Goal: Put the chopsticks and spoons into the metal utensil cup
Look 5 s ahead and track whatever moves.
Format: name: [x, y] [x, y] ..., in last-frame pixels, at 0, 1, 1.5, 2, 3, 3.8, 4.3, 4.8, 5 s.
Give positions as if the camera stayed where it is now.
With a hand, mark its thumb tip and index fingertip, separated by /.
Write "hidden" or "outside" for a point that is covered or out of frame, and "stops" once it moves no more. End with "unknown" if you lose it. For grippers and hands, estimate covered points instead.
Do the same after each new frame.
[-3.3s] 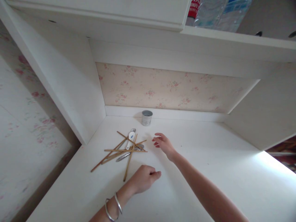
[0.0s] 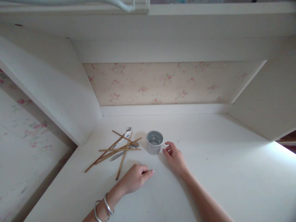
wooden chopstick: [120, 150] [123, 150] [136, 117] [154, 125] stops
wooden chopstick: [124, 138] [124, 138] [124, 138] [124, 138] [124, 138] [124, 138] [118, 135] [118, 130] [117, 128]
left hand: [154, 171]/[143, 178] [119, 150]/[120, 153] [141, 124]/[138, 118] [157, 123]/[155, 125] [157, 128]/[156, 130] [153, 167]/[147, 175] unknown
right hand: [165, 150]/[164, 145] [168, 149]/[165, 150] [168, 149]/[165, 150] [167, 149]/[164, 150] [167, 149]/[164, 151] [169, 152]/[168, 151] [121, 139]/[123, 140] unknown

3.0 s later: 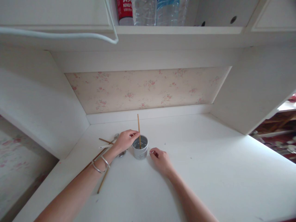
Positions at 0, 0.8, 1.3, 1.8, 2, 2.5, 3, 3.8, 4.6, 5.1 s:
wooden chopstick: [107, 141] [107, 141] [103, 143] [102, 138] [101, 136] [139, 120] [143, 127] [140, 130] stops
wooden chopstick: [106, 172] [106, 172] [106, 172] [106, 172] [106, 172] [106, 172] [106, 172] [106, 172] [106, 172] [111, 162]
left hand: [139, 133]/[140, 134] [137, 173]/[130, 182] unknown
right hand: [152, 153]/[150, 155] [151, 156]/[151, 154] [105, 147]/[108, 148] unknown

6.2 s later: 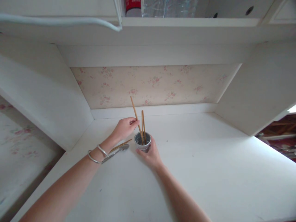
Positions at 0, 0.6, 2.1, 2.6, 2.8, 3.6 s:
wooden chopstick: [137, 119] [141, 127] [144, 128] stops
wooden chopstick: [118, 147] [118, 147] [118, 147] [118, 147] [104, 154] [101, 151]
left hand: [140, 121]/[139, 124] [142, 127]/[143, 129] [107, 157]/[110, 159] [115, 170]/[117, 178] [114, 170]/[113, 181] [117, 171]/[117, 179]

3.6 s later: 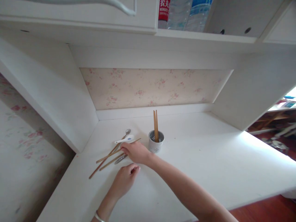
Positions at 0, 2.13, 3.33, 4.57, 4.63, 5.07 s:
wooden chopstick: [120, 150] [157, 127] [160, 126] stops
wooden chopstick: [118, 157] [118, 157] [121, 155] [153, 121] [154, 123] [156, 127]
right hand: [123, 149]/[122, 149] [161, 131]/[159, 132] [158, 148]/[160, 134] unknown

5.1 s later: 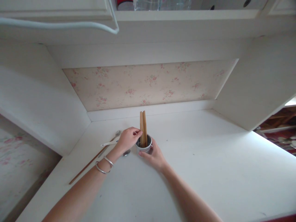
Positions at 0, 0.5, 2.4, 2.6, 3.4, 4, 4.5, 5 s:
wooden chopstick: [92, 161] [92, 161] [54, 181] [91, 148] [149, 126] [146, 131] stops
left hand: [142, 131]/[142, 133] [141, 133]/[141, 131] [143, 157]/[138, 141] unknown
right hand: [140, 153]/[146, 136] [140, 154]/[145, 136] [53, 181]/[51, 178] [86, 159]/[88, 145] [146, 127]/[146, 128] [144, 137]/[145, 131] [137, 154]/[143, 139] [139, 154]/[144, 138]

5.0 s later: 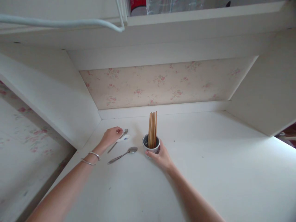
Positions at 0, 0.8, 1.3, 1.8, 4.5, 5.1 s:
small metal spoon: [118, 140] [114, 132] [132, 120] [146, 133] [141, 135] [141, 135]
large metal spoon: [123, 155] [123, 155] [123, 155] hidden [116, 154] [157, 134]
left hand: [123, 132]/[123, 133] [116, 130]/[114, 132] [133, 115]/[131, 119] [150, 132]/[147, 137] unknown
right hand: [147, 152]/[152, 137] [147, 152]/[153, 137] [147, 152]/[152, 137] [147, 153]/[153, 137] [118, 156]/[116, 154] [154, 135]/[153, 132]

